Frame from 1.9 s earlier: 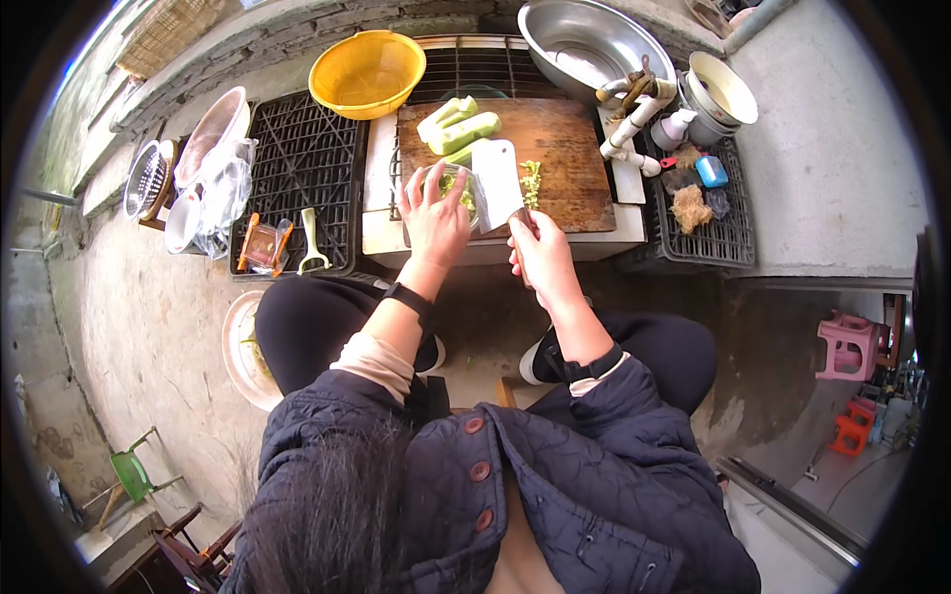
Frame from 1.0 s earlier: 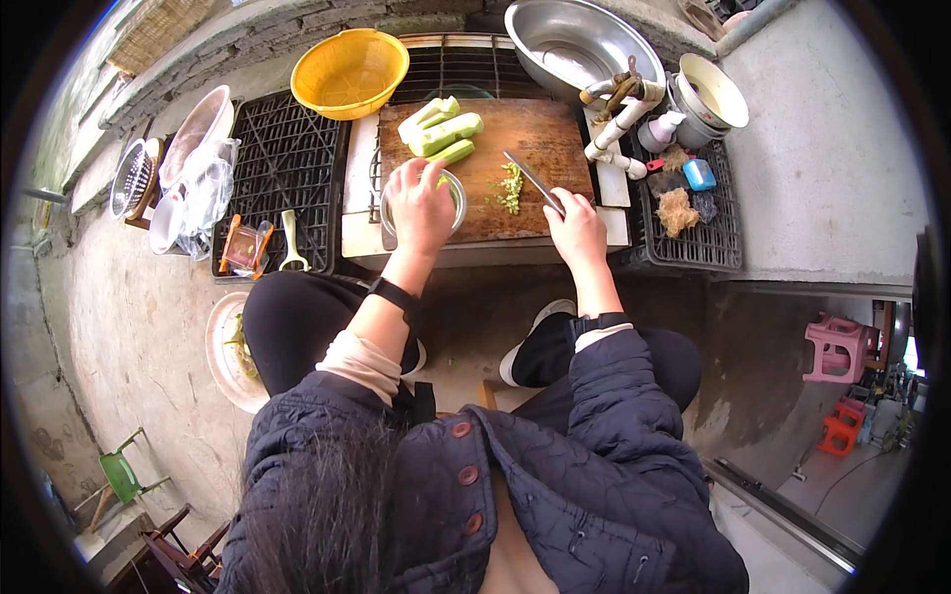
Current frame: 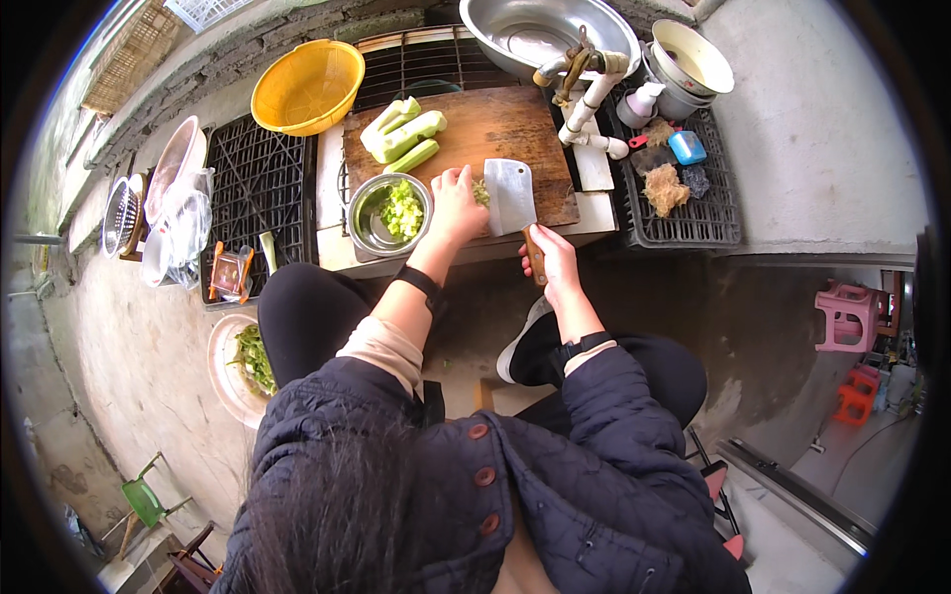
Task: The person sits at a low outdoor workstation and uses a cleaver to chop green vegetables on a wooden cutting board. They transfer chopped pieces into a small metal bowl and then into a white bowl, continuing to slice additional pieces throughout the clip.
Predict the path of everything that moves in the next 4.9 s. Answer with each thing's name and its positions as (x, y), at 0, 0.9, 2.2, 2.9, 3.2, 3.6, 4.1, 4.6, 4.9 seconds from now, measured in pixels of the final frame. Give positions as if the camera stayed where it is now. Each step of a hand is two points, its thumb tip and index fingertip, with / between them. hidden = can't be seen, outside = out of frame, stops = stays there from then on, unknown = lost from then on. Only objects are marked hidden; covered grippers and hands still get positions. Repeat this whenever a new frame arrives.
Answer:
steel cleaver with wooden handle: (511, 199) (481, 186) (436, 192) (430, 185) (435, 180) (451, 162) (491, 186) (517, 199) (527, 201)
small pile of chopped green vegetable: (480, 193) (461, 178) (404, 200) hidden hidden hidden hidden hidden hidden
left hand: (478, 206)/(467, 168) (459, 193)/(450, 167) (407, 214)/(410, 197) (406, 211)/(411, 190) (412, 217)/(418, 194) (410, 212)/(411, 205) (410, 207)/(403, 202) (461, 211)/(463, 191) (456, 206)/(451, 186)
right hand: (533, 224)/(522, 230) (510, 215)/(499, 216) (457, 222)/(458, 225) (452, 214)/(451, 214) (454, 210)/(453, 210) (469, 194)/(467, 194) (507, 214)/(515, 199) (543, 221)/(538, 219) (555, 223)/(546, 225)

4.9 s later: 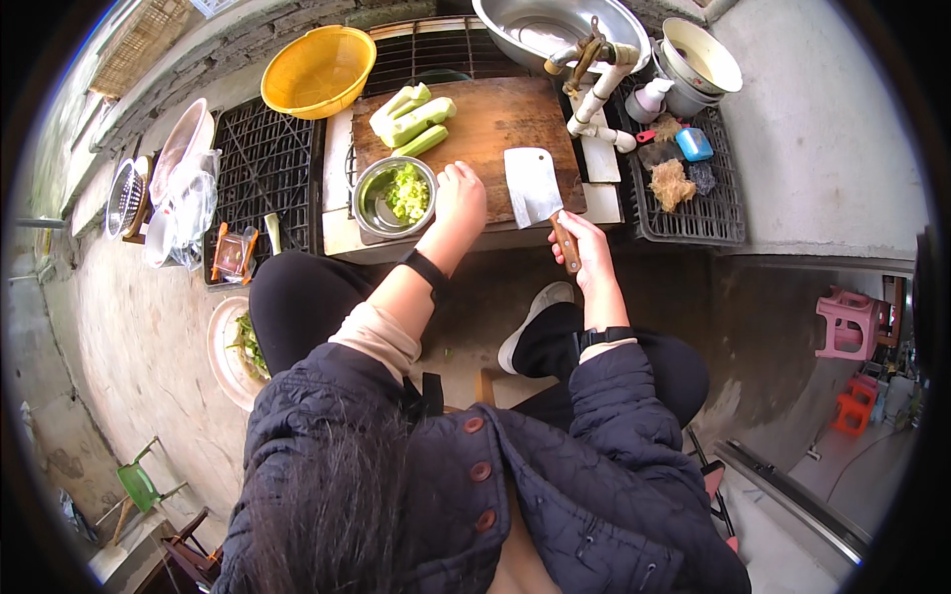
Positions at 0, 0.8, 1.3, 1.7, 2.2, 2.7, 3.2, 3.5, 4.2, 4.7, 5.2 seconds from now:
steel cleaver with wooden handle: (533, 190) (496, 193) (484, 174) (435, 171) (488, 151) (504, 157) stops
small steel bowl: (395, 196) (395, 196) (395, 196) (395, 196) (395, 196) (395, 196) (395, 196) (395, 196) (391, 194) (323, 167) (273, 170)
left hand: (463, 193)/(459, 173) (456, 191)/(457, 191) (451, 169)/(451, 171) (405, 185)/(404, 178) (407, 187)/(404, 180) (415, 194)/(422, 185) (433, 202)/(422, 204) (437, 218)/(436, 232) (420, 220)/(416, 227) (342, 191)/(345, 193) (301, 172)/(310, 177)
right hand: (562, 212)/(552, 215) (519, 215)/(510, 223) (511, 198)/(500, 206) (469, 194)/(462, 199) (504, 184)/(517, 170) (502, 197)/(508, 173) (528, 152)/(532, 142) (528, 146)/(533, 145) (419, 189)/(414, 181) (429, 134)/(426, 127) (617, 48)/(625, 49)

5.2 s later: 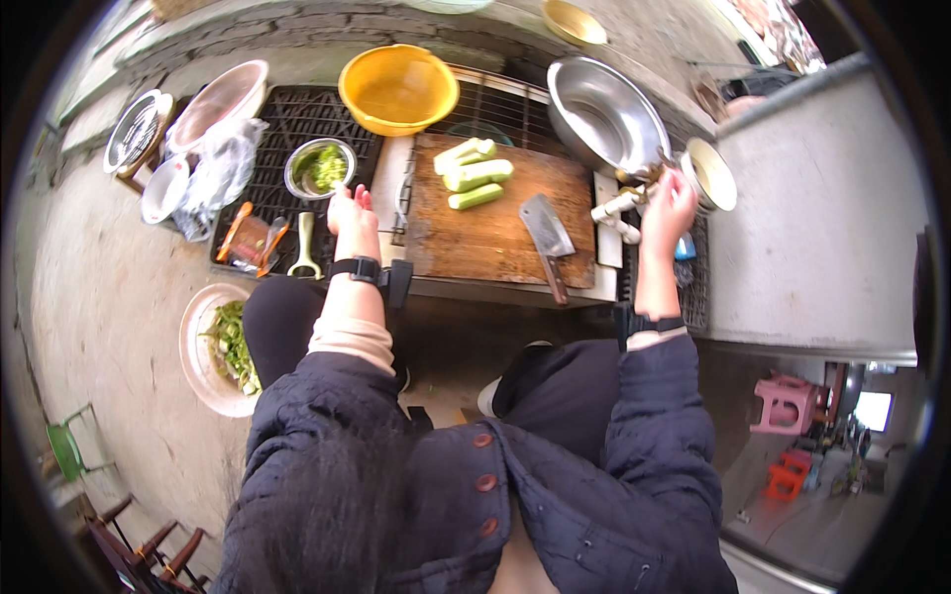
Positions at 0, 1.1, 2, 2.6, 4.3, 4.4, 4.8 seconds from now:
steel cleaver with wooden handle: (547, 230) (547, 230) (570, 195) (498, 148) (521, 227) (520, 227) (539, 229)
left hand: (339, 179)/(344, 187) (590, 192)/(593, 198) (552, 204)/(550, 216) (490, 158)/(482, 154) (506, 239)/(496, 235) (511, 237)/(498, 235) (536, 226)/(533, 215)
right hand: (666, 171)/(669, 170) (658, 169)/(662, 151) (563, 227)/(572, 220) (463, 285)/(461, 254) (571, 193)/(567, 186) (571, 194)/(567, 187) (653, 182)/(653, 173)

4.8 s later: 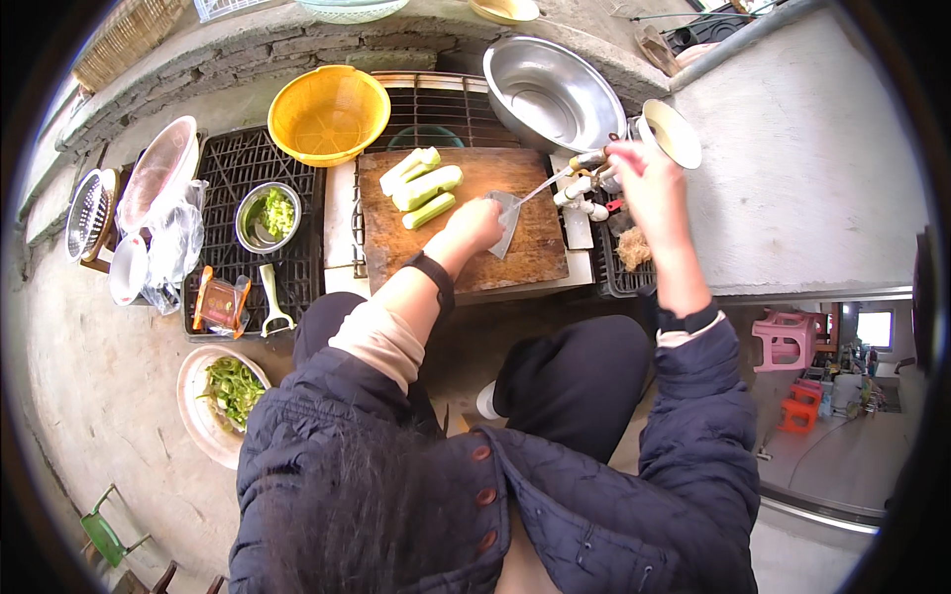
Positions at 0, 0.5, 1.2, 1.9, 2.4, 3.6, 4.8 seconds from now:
steel cleaver with wooden handle: (501, 227) (493, 225) (493, 224) (543, 185) (495, 239) (476, 245) (465, 255)
short peeled green vegetable stalk: (429, 211) (429, 211) (439, 205) (460, 254) (455, 263) (470, 257) (459, 279)
dark metal tap handle: (617, 143) (623, 120) (620, 138) stops
left hand: (497, 225)/(493, 214) (430, 218)/(411, 159) (433, 211)/(435, 200) (461, 260)/(447, 255) (450, 263)/(430, 249) (464, 266)/(468, 256) (460, 263)/(449, 259)
right hand: (611, 163)/(609, 153) (619, 125)/(621, 119) (447, 256)/(468, 228) (542, 233)/(543, 226) (503, 272)/(508, 260) (501, 271)/(501, 264) (486, 282)/(490, 274)

